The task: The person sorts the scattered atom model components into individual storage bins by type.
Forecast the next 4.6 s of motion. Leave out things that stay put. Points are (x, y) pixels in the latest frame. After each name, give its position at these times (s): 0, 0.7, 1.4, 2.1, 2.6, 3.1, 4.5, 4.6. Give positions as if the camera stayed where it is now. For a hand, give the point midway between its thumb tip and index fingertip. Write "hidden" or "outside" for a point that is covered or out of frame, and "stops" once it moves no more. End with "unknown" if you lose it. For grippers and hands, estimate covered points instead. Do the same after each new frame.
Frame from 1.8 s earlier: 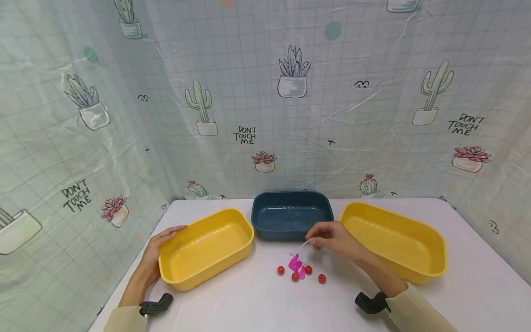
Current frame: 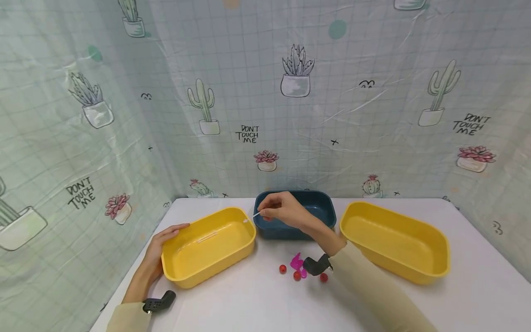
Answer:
white connector stick: (252, 217) (237, 216) (226, 217) (211, 224) (206, 225) (207, 228) (207, 238) (207, 238)
right hand: (258, 213) (244, 212) (232, 212) (218, 219) (213, 221) (212, 225) (213, 236) (213, 235)

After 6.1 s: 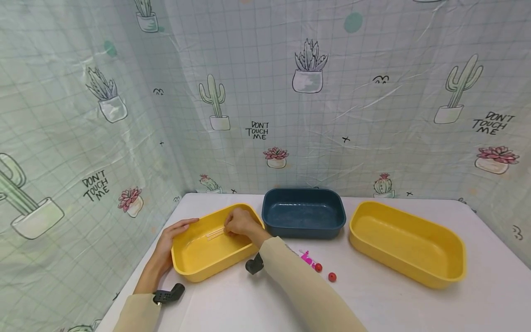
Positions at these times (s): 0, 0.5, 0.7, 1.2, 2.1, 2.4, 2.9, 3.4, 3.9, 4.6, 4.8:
left hand: (191, 223) (191, 223) (192, 223) (191, 222) (192, 222) (191, 222) (191, 222) (188, 220) (198, 210) (261, 232) (268, 236)
right hand: (223, 230) (223, 230) (223, 229) (223, 224) (246, 221) (257, 226) (285, 241) (303, 249) (307, 252) stops

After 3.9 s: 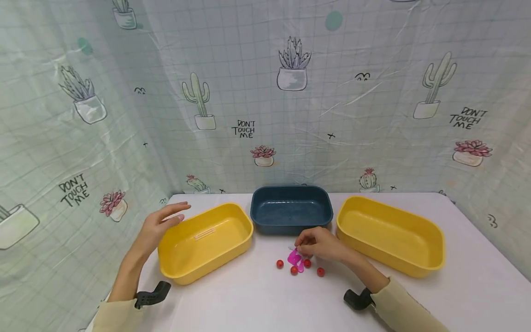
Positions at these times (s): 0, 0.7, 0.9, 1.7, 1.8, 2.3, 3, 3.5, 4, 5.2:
white connector stick: (295, 251) (295, 251) (295, 251) (297, 253) (297, 253) (299, 249) (298, 251) (304, 251) (300, 248) (272, 231)
left hand: (185, 211) (250, 231) (256, 235) (220, 212) (211, 209) (173, 210) (176, 224) stops
right hand: (295, 249) (295, 249) (296, 251) (303, 258) (303, 258) (305, 255) (303, 250) (303, 245) (299, 245) (280, 234)

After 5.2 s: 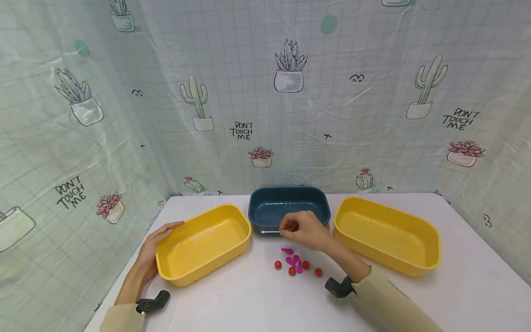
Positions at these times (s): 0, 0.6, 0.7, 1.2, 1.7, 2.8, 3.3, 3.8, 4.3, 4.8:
white connector stick: (270, 231) (251, 230) (248, 230) (233, 231) (215, 229) (199, 234) (200, 237) stops
right hand: (279, 235) (260, 232) (257, 231) (242, 230) (224, 230) (205, 232) (207, 234) (208, 235) (208, 235) (210, 231)

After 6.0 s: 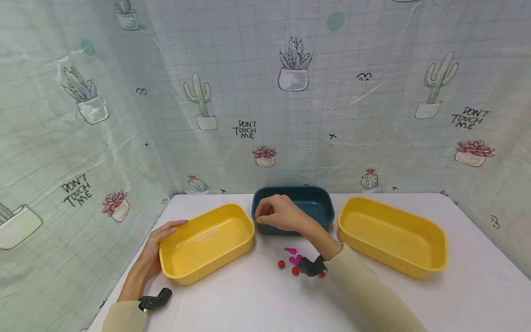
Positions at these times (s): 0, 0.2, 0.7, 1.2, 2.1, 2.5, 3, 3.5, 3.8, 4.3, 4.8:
pink teardrop-shaped orbital piece: (291, 250) (291, 250) (291, 250) (291, 250) (292, 251) (293, 252) hidden hidden hidden (301, 258) (301, 257)
left hand: (179, 224) (178, 222) (193, 211) (237, 216) (266, 236) (261, 231) (260, 225) (259, 217) (259, 215) stops
right hand: (255, 221) (268, 226) (291, 241) (292, 247) (288, 252) (289, 252) (283, 252) (286, 255) (290, 255) stops

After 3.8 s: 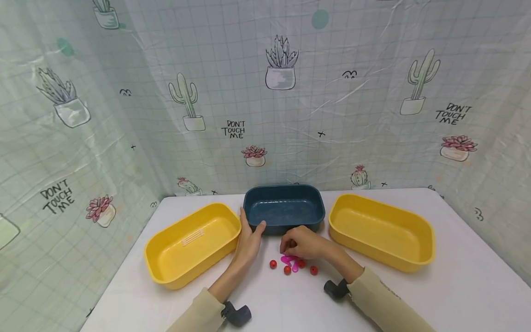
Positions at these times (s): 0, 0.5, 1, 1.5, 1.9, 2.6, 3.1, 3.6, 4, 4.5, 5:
pink teardrop-shaped orbital piece: hidden (292, 257) (292, 256) (291, 254) (290, 243) (286, 231) (281, 222) (272, 218) (267, 214) stops
right hand: (281, 255) (284, 255) (284, 253) (282, 250) (283, 239) (280, 227) (275, 217) (266, 213) (262, 209) stops

